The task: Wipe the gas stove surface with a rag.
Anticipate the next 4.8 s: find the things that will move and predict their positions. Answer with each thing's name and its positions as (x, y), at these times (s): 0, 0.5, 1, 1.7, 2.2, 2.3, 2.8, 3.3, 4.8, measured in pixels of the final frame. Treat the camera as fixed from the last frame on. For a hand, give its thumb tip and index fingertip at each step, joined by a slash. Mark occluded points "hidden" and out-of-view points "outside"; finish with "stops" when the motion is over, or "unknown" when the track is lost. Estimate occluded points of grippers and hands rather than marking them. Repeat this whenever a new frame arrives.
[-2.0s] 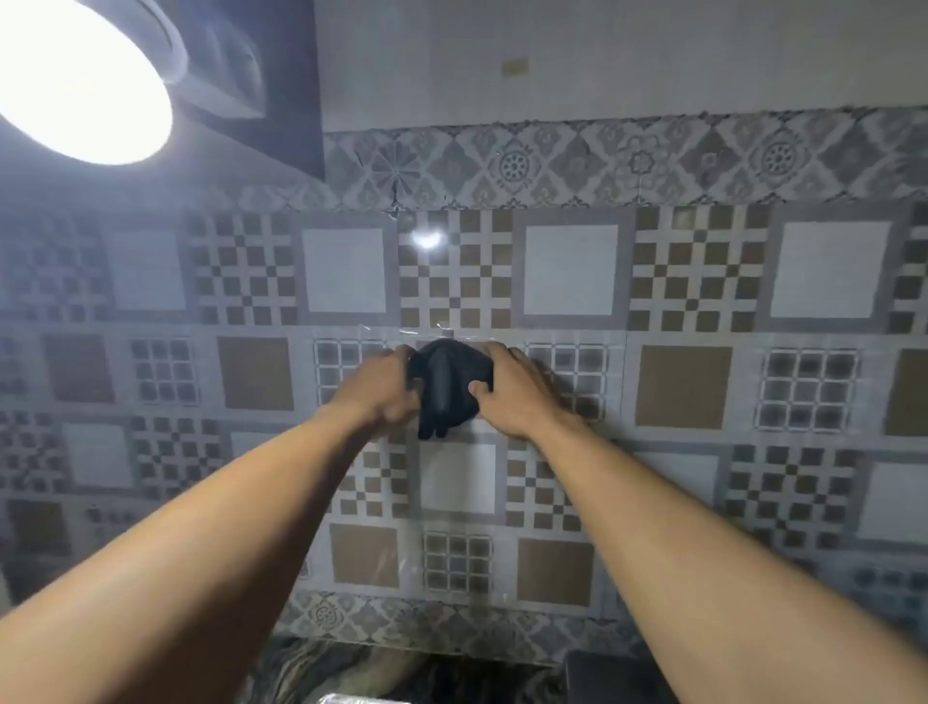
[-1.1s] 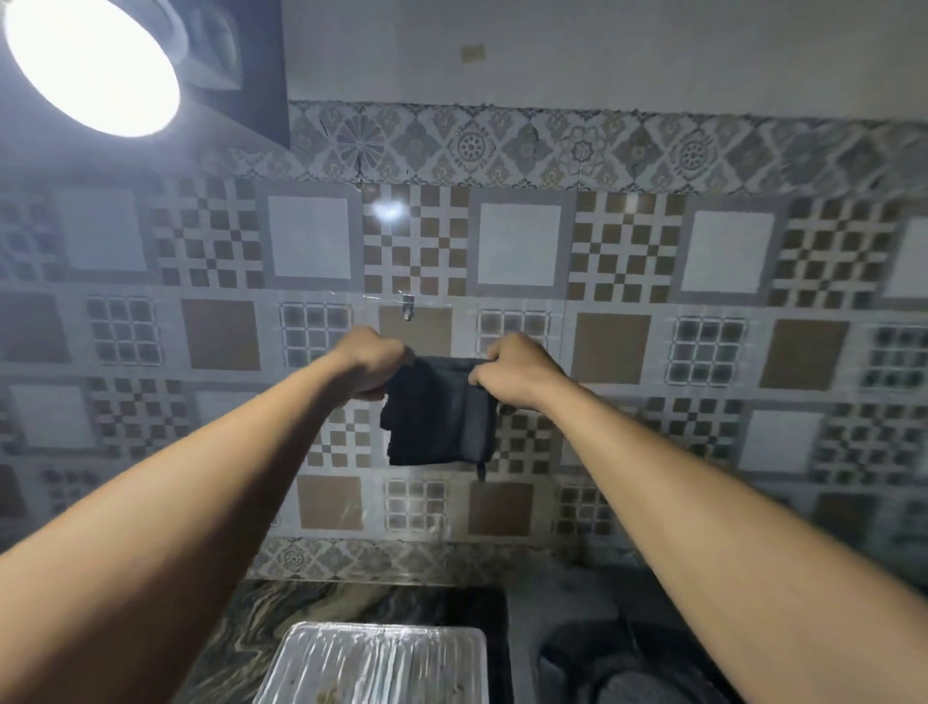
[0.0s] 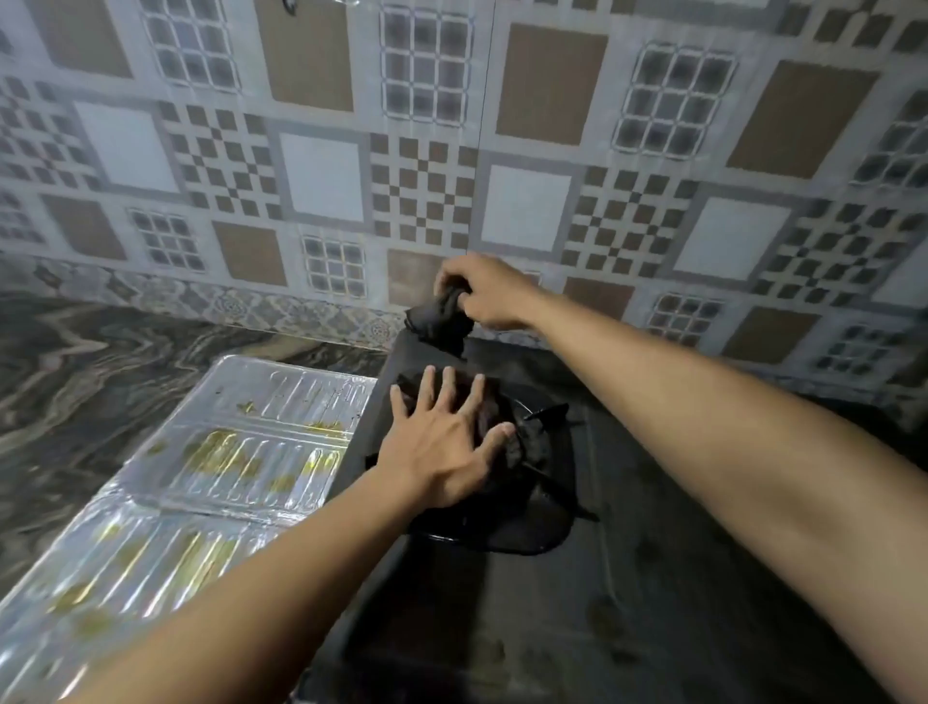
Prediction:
dark rag: (441, 321) (421, 356) (494, 360) (552, 377) (666, 374) (684, 378) (691, 406) (601, 448) (618, 552)
left hand: (508, 422)/(481, 370) (500, 419)/(450, 363) (500, 422)/(470, 365) (541, 420)/(519, 368) (577, 443)/(562, 381) (582, 445)/(560, 380) (569, 445)/(555, 388) (564, 445)/(552, 390) (576, 478)/(565, 418)
right hand: (475, 299)/(441, 300) (428, 351)/(409, 335) (512, 347)/(465, 343) (556, 372)/(539, 349) (665, 386)/(670, 363) (682, 393)/(690, 368) (690, 423)/(694, 395) (597, 458)/(588, 422) (622, 577)/(626, 519)

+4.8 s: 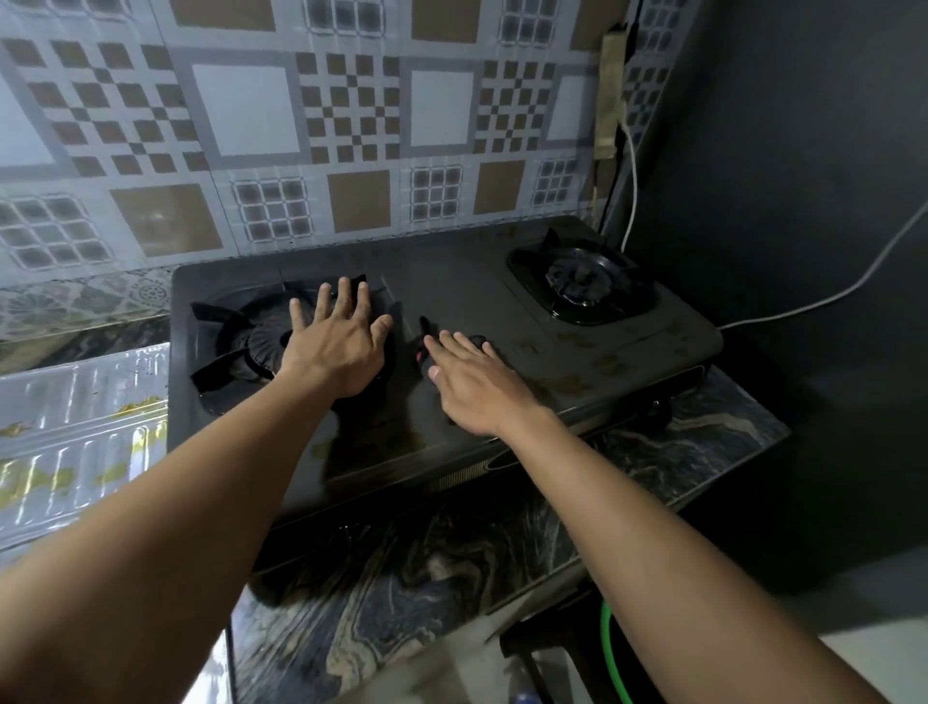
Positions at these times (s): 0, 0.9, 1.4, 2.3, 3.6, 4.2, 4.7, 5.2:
dark rag: (432, 353) (450, 356) (468, 370) (632, 332) (611, 237) (562, 216) (486, 223) (463, 228)
left hand: (385, 317)/(362, 280) (388, 323)/(373, 286) (394, 320)/(377, 286) (570, 343)/(531, 314) (537, 337)/(505, 289) (541, 331)/(511, 280) (540, 331)/(510, 281) (538, 317)/(495, 287)
right hand: (438, 364)/(431, 331) (457, 372)/(447, 341) (474, 388)/(459, 354) (642, 339)/(634, 318) (621, 246)/(607, 235) (576, 216)/(561, 202) (507, 227)/(483, 222) (477, 236)/(462, 220)

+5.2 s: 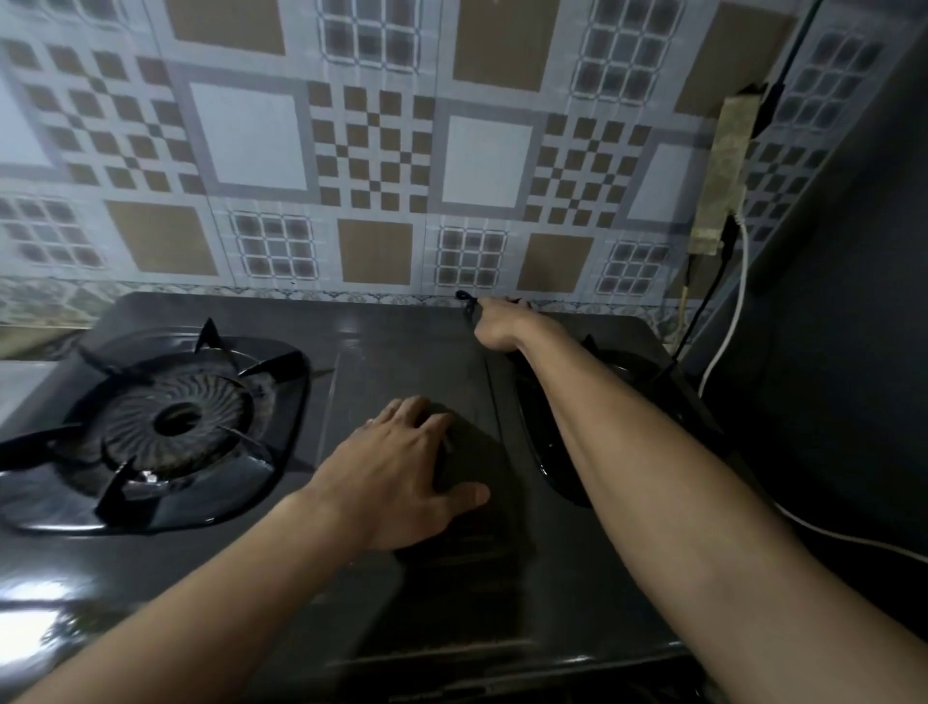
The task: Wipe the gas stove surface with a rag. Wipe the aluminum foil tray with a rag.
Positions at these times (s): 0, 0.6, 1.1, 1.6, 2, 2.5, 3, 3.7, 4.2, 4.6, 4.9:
dark rag: (474, 311) (430, 335) (289, 483) (206, 558) outside outside outside outside outside outside outside
left hand: (490, 489)/(461, 412) (411, 460)/(415, 415) (173, 421)/(180, 366) (131, 421)/(171, 365) (129, 402)/(178, 371) (100, 390)/(160, 367) outside outside outside outside outside
right hand: (486, 325)/(480, 299) (456, 346)/(429, 313) (304, 497)/(289, 445) (166, 590)/(231, 523) outside outside outside outside outside outside outside

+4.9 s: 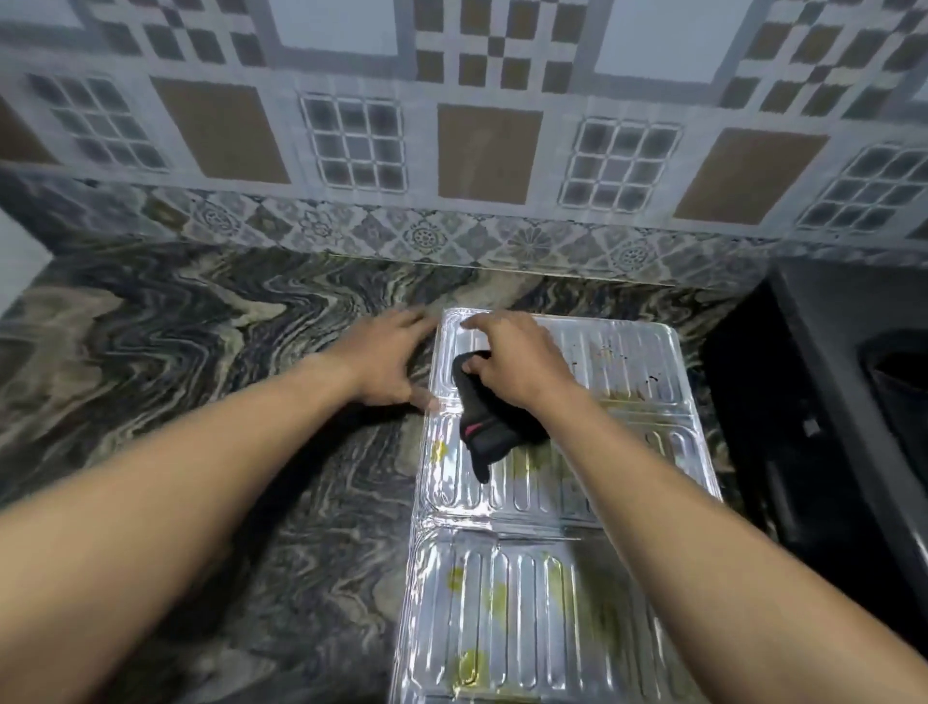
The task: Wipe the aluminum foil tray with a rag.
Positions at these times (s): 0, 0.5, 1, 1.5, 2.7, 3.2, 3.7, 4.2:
dark rag: (490, 417) (473, 355) (565, 348) (630, 398) (561, 439) (589, 435) (667, 468) (582, 529)
left hand: (442, 414)/(439, 312) (434, 427)/(443, 322) (436, 426)/(445, 321) (438, 428)/(448, 322) (442, 429)/(449, 323) (454, 540)/(454, 392) stops
right hand: (470, 361)/(467, 324) (451, 373)/(451, 337) (554, 337)/(565, 308) (621, 402)/(647, 378) (571, 454)/(542, 410) (592, 459)/(568, 416) (682, 450)/(652, 432) (579, 572)/(560, 489)

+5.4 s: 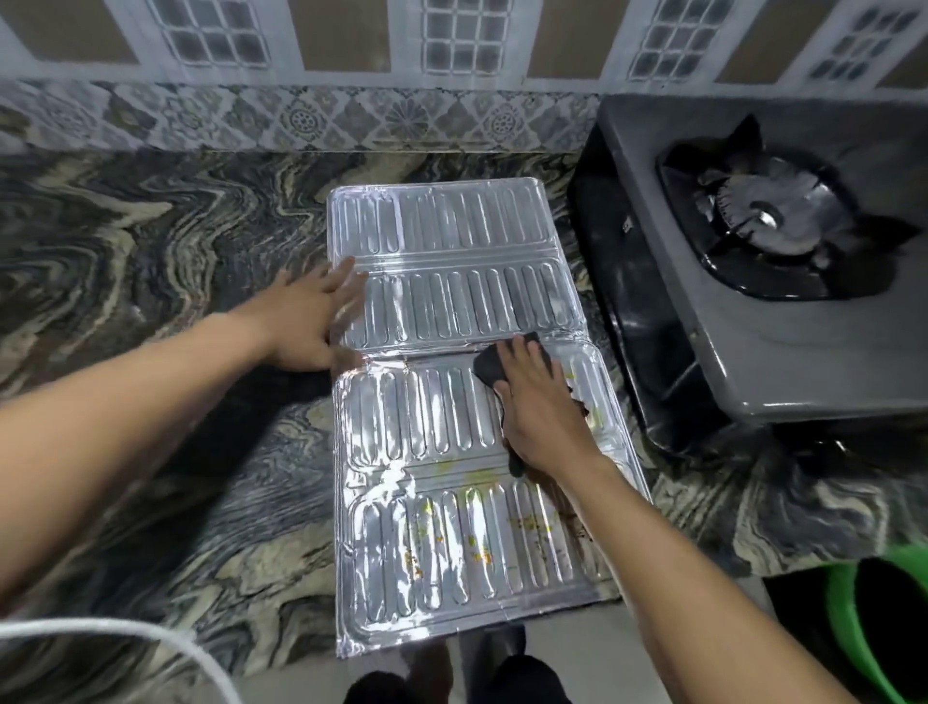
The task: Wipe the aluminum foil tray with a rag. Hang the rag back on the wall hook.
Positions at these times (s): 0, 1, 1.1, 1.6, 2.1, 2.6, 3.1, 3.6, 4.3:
dark rag: (508, 367) (364, 494) (421, 467) (582, 449) (371, 578) (606, 501) (626, 546) (734, 473) (771, 368)
left hand: (368, 369)/(365, 265) (357, 431)/(360, 319) (356, 428)/(360, 319) (374, 470)/(375, 361) (372, 464)/(374, 357) (348, 434)/(370, 352) (464, 479)/(478, 405) (760, 499)/(738, 488) (915, 283)/(904, 319)
right hand: (504, 381)/(507, 335) (368, 528)/(360, 468) (425, 503)/(420, 440) (576, 460)/(590, 420) (375, 630)/(351, 569) (612, 528)/(611, 470) (654, 561)/(616, 530) (830, 502)/(816, 470) outside/(884, 249)

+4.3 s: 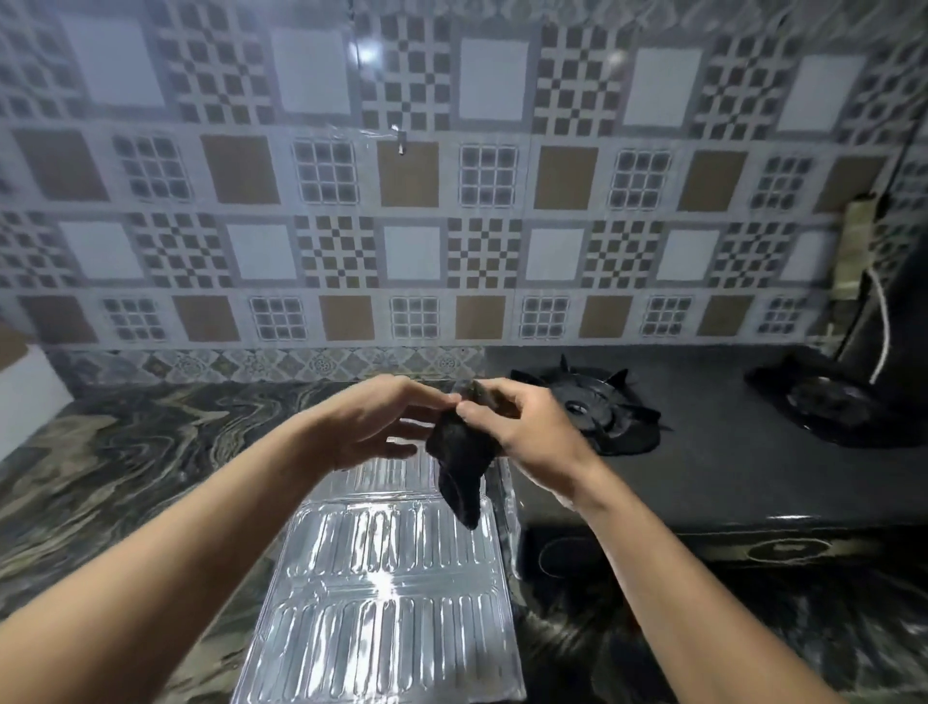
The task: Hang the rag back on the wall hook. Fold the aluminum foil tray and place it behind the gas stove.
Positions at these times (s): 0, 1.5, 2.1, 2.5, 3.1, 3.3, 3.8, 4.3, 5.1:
dark rag: (463, 457) (398, 178) (407, 173) stops
ribbed aluminum foil tray: (392, 523) (392, 523) (392, 523) (392, 523) (392, 523) (392, 523) (409, 536) (380, 520) (365, 382)
left hand: (457, 405)/(461, 419) (384, 174)/(394, 144) (393, 190)/(391, 171) (392, 260)/(361, 243) (340, 440)/(289, 451) (342, 509)/(295, 540) (352, 576)/(268, 564) (273, 512)/(254, 505) (267, 354)/(275, 353)
right hand: (457, 400)/(454, 395) (421, 170)/(412, 153) (449, 182)/(432, 163) (429, 238)/(422, 210) (385, 407)/(361, 378) (380, 454)/(348, 430) (353, 478)/(302, 484) (324, 463)/(283, 442) (372, 311)/(336, 320)

